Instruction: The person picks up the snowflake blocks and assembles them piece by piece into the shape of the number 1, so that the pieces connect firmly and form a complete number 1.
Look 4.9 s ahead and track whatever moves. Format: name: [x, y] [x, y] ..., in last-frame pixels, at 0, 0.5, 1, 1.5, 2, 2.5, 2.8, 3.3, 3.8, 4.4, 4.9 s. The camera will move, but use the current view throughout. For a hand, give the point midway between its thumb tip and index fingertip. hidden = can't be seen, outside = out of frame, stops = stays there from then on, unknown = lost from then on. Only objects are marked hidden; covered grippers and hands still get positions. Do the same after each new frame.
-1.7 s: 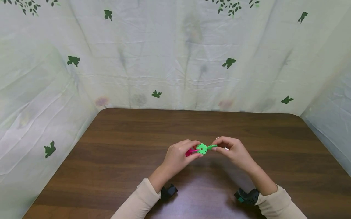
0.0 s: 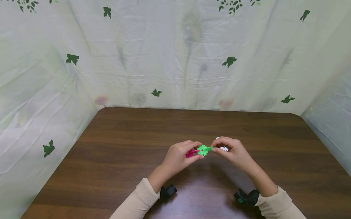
pink and green snowflake block chain: [193, 153] [195, 152] [194, 154] [190, 152] [186, 149] [186, 149] [186, 149] [187, 149] [187, 151] [189, 152] [190, 154]
green snowflake block: [210, 148] [209, 149] [205, 151] [202, 149] [198, 145] [198, 144] [197, 144] [198, 145] [199, 146] [200, 148] [202, 149]
white snowflake block: [224, 148] [224, 148] [224, 148] [224, 148] [224, 148] [224, 148] [224, 148] [223, 146] [218, 143] [210, 148] [210, 149]
left hand: [197, 152] [200, 151] [200, 152] [196, 150] [193, 146] [192, 145] [193, 145] [193, 146] [193, 147] [195, 149] [197, 151]
right hand: [207, 150] [206, 148] [202, 150] [208, 142] [217, 140] [219, 145] [219, 148] [219, 145] [214, 143] [207, 149] [206, 151]

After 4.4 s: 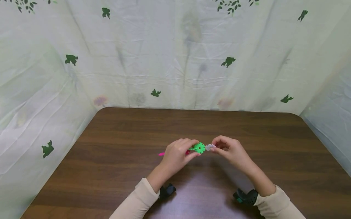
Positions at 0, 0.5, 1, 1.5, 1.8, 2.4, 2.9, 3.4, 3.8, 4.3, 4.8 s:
pink and green snowflake block chain: [188, 152] [189, 154] [188, 154] [188, 154] [164, 155] [164, 155] [162, 154] stops
green snowflake block: [200, 148] [201, 149] [201, 149] [201, 150] [199, 151] [198, 153] [195, 151] stops
white snowflake block: [210, 147] [209, 148] [209, 148] [208, 148] [207, 150] [204, 152] [202, 149] stops
right hand: [206, 149] [205, 151] [204, 150] [204, 149] [203, 149] [200, 150] [207, 141] [217, 136] [216, 139] stops

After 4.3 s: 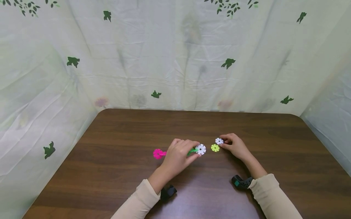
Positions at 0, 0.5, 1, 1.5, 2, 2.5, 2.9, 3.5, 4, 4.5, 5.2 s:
pink and green snowflake block chain: [161, 154] [161, 154] [160, 154] [159, 154] [160, 154] [160, 155] [160, 155] [159, 156] [159, 161] [159, 161] [187, 153]
white snowflake block: [219, 141] [221, 142] [219, 138] [212, 143] [208, 145] [208, 146] [207, 146] [206, 144] [204, 143] stops
right hand: [215, 141] [216, 140] [214, 138] [208, 144] [204, 148] [204, 149] [202, 148] [209, 142] [209, 148] [210, 149] [212, 142]

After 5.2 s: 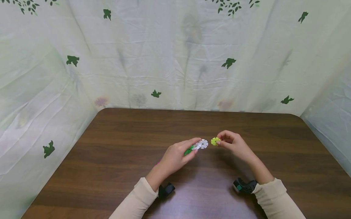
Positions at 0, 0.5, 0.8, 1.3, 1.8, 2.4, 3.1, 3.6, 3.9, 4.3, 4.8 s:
pink and green snowflake block chain: [186, 153] [186, 153] [186, 153] [159, 161] [159, 161] [158, 161] [161, 161] [177, 164] [181, 160] [187, 163] [199, 168]
green snowflake block: [190, 149] [190, 149] [189, 149] [187, 150] [188, 151] [188, 151] [190, 152] [196, 150] [199, 149] [201, 147] [203, 145]
white snowflake block: [197, 147] [196, 147] [195, 148] [192, 150] [193, 151] [193, 152] [196, 151] [202, 148] [204, 146] [206, 143] [205, 139]
white snowflake block: [203, 144] [202, 144] [201, 145] [199, 147] [200, 149] [199, 150] [202, 149] [208, 145] [211, 143] [211, 138] [207, 132]
yellow snowflake block: [215, 142] [211, 143] [210, 143] [208, 145] [207, 147] [206, 148] [210, 147] [217, 143] [219, 141] [218, 134] [211, 125]
left hand: [194, 145] [192, 144] [193, 145] [193, 148] [194, 150] [194, 151] [196, 150] [189, 151] [183, 152] [186, 152] [194, 149]
right hand: [212, 142] [208, 143] [207, 143] [204, 146] [203, 149] [200, 150] [199, 148] [205, 144] [207, 142] [208, 135] [204, 126]

